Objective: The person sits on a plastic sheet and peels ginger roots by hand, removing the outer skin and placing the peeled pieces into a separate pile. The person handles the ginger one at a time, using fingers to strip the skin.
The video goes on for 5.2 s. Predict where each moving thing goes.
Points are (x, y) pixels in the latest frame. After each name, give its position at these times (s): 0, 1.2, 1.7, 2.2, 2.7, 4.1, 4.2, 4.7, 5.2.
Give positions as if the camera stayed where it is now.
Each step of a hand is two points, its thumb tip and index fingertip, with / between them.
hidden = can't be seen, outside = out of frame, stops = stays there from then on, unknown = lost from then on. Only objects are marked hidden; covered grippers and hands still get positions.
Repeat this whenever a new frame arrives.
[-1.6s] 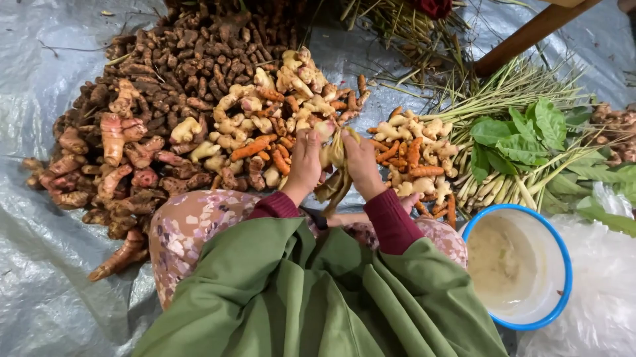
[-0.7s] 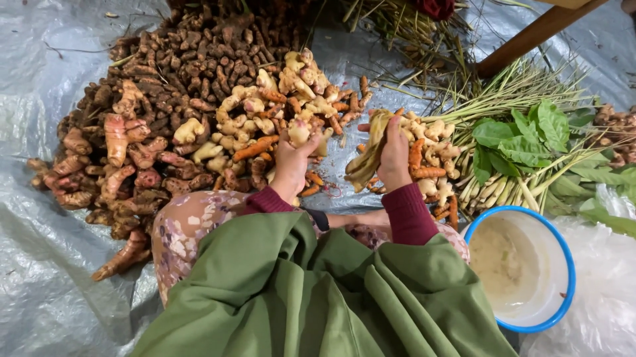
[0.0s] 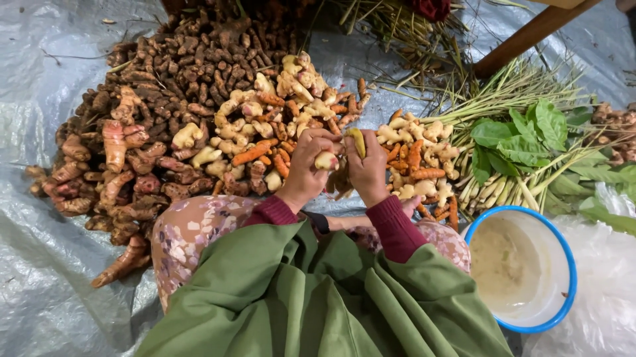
yellow-brown wiping cloth: (349, 159) (362, 163) (364, 159) (338, 165) (341, 163) (332, 164) (332, 164) (343, 165) (344, 175)
large pale knobby ginger root: (329, 159) (332, 150) (320, 134) (320, 153) (326, 159) (309, 142) (308, 140) (321, 150) (345, 152)
left hand: (340, 156)/(332, 153) (342, 151)/(335, 146) (323, 126)/(303, 113) (321, 133)/(320, 130) (325, 144)/(322, 138) (315, 137)/(308, 128) (315, 136)/(308, 125) (316, 134)/(315, 127) (335, 141)/(345, 153)
right hand: (348, 138)/(350, 136) (374, 125)/(364, 136) (370, 120)/(359, 120) (330, 144)/(330, 146) (339, 139)/(334, 144) (315, 165)/(322, 147) (316, 161)/(325, 149) (364, 138)/(341, 122) (363, 125)/(348, 144)

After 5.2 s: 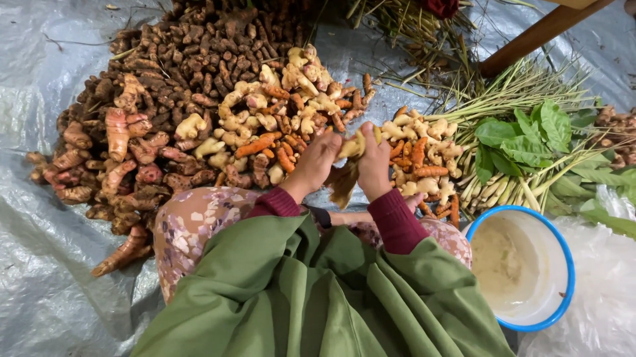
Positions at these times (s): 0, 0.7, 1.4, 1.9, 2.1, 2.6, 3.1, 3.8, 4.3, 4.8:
yellow-brown wiping cloth: (348, 171) (351, 157) (348, 155) (343, 155) (357, 166) (380, 154) (451, 164) (443, 137) (348, 146) (352, 162)
large pale knobby ginger root: (349, 148) (337, 154) (327, 147) (333, 150) (350, 151) (367, 137) (438, 155) stops
small pale ginger root: hidden hidden hidden hidden hidden hidden hidden (301, 117) (328, 140) (343, 162)
left hand: (339, 136)/(348, 148) (326, 139)/(337, 152) (304, 131)/(332, 156) (325, 139)/(332, 166) (339, 150)/(349, 146) (352, 149)/(349, 113) (280, 114)/(277, 94) (304, 121)/(297, 107) (344, 149)/(331, 126) (352, 171)/(355, 158)
right hand: (368, 120)/(352, 140) (350, 122)/(351, 132) (351, 124)/(348, 136) (336, 130)/(343, 133) (362, 120)/(354, 141) (376, 129)/(385, 126) (453, 146)/(461, 146) (477, 123)/(471, 116) (365, 118)/(373, 103) (357, 126)/(359, 138)

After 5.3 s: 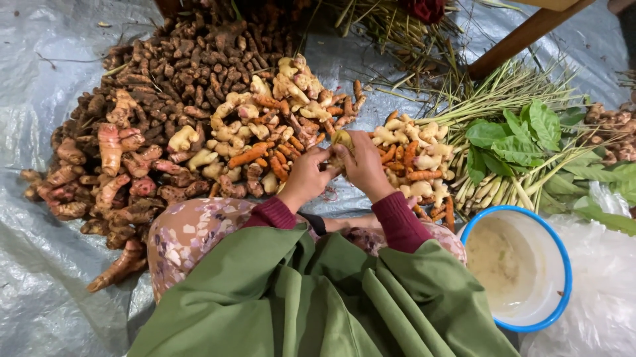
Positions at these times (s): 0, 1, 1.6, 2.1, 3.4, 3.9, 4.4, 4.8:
yellow-brown wiping cloth: (341, 147) (342, 175) (347, 165) (343, 162) (339, 146) (350, 147) (353, 168) (342, 147)
small pale ginger root: (333, 159) (328, 156) (336, 154) (334, 165) (326, 151) (335, 150) (351, 148) (336, 152)
left hand: (338, 171)/(340, 153) (320, 140)/(332, 128) (323, 140)/(333, 130) (332, 133)/(352, 147) (328, 145)/(329, 136) (339, 152)/(336, 137) (346, 156)/(342, 141) (334, 153)/(338, 137)
right hand: (335, 149)/(340, 137) (356, 132)/(340, 139) (361, 130)/(343, 139) (346, 132)/(342, 139) (332, 140)/(340, 125) (365, 126)/(353, 118) (377, 116)/(358, 115) (341, 138)/(338, 131)

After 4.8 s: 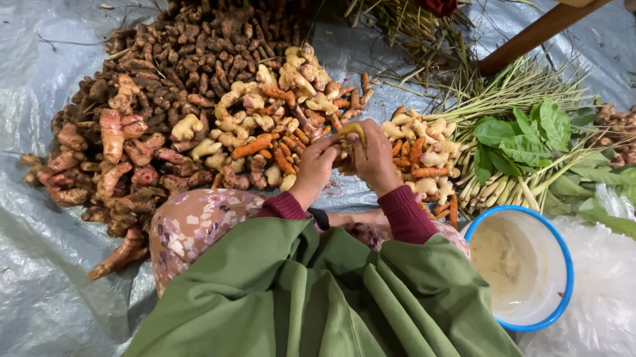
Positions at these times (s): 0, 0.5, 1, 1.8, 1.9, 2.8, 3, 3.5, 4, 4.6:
yellow-brown wiping cloth: (349, 144) (337, 145) (348, 164) (383, 157) (415, 144) (447, 152) (447, 150) (434, 147) (442, 138) (324, 138)
small pale ginger root: (343, 149) (329, 159) (338, 149) hidden hidden hidden hidden hidden hidden hidden
reddish-brown root with stalk: (310, 125) (310, 125) (310, 125) (310, 125) (310, 125) (310, 125) (310, 125) (310, 125) (324, 112) (325, 156)
left hand: (341, 150)/(345, 134) (316, 131)/(336, 137) (320, 135)/(345, 149) (316, 134)/(322, 116) (302, 129)/(311, 117) (296, 130)/(298, 117) (300, 138)/(300, 121) (307, 144)/(308, 124) (315, 106)/(312, 111) (323, 122)/(338, 145)
right hand: (348, 134)/(345, 128) (335, 148)/(331, 120) (353, 130)/(344, 126) (405, 112)/(407, 119) (435, 116)/(445, 123) (463, 121)/(474, 118) (476, 118)/(477, 119) (464, 109)/(464, 115) (497, 118)/(478, 114) (322, 142)/(327, 115)

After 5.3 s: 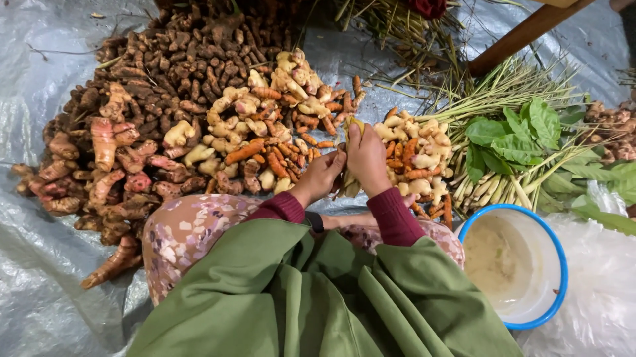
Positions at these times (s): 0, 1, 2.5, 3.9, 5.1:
yellow-brown wiping cloth: (351, 159) (357, 160) (361, 157) (341, 183) (351, 153)
reddish-brown root with stalk: (340, 162) (341, 160) (345, 154) (322, 125) (333, 164)
left hand: (343, 152)/(343, 174) (355, 176)/(349, 154) (335, 139)/(341, 121) (305, 122)/(321, 115) (317, 146)/(338, 170)
right hand: (350, 125)/(356, 138) (348, 128)/(354, 141) (377, 118)/(356, 126) (337, 132)/(328, 149) (345, 113)/(343, 130)

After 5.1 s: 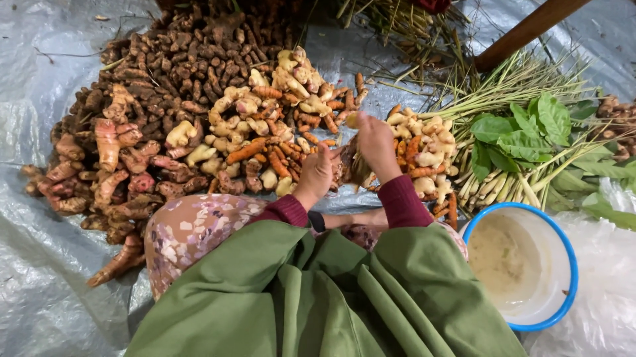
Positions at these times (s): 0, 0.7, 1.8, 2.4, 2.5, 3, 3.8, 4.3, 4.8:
yellow-brown wiping cloth: (357, 154) (349, 164) (369, 158) (363, 160) (365, 158) (371, 165) (339, 180) (331, 185) (361, 175)
reddish-brown root with stalk: (338, 165) (337, 161) (345, 149) (346, 166) (346, 165) (349, 166) (334, 128) (324, 141) (336, 142)
left hand: (322, 147)/(343, 171) (327, 144)/(344, 165) (327, 137)/(342, 147) (339, 147)/(344, 160) (338, 147)/(346, 163) (342, 145)/(351, 155) (335, 137)/(333, 128) (308, 124)/(318, 137) (317, 119)/(335, 120)
right hand: (350, 114)/(348, 130) (336, 132)/(341, 126) (405, 110)/(375, 100) (374, 110)/(361, 116) (384, 111)/(367, 120) (378, 117)/(357, 123) (347, 122)/(349, 134) (331, 131)/(328, 136) (343, 153)/(345, 136)

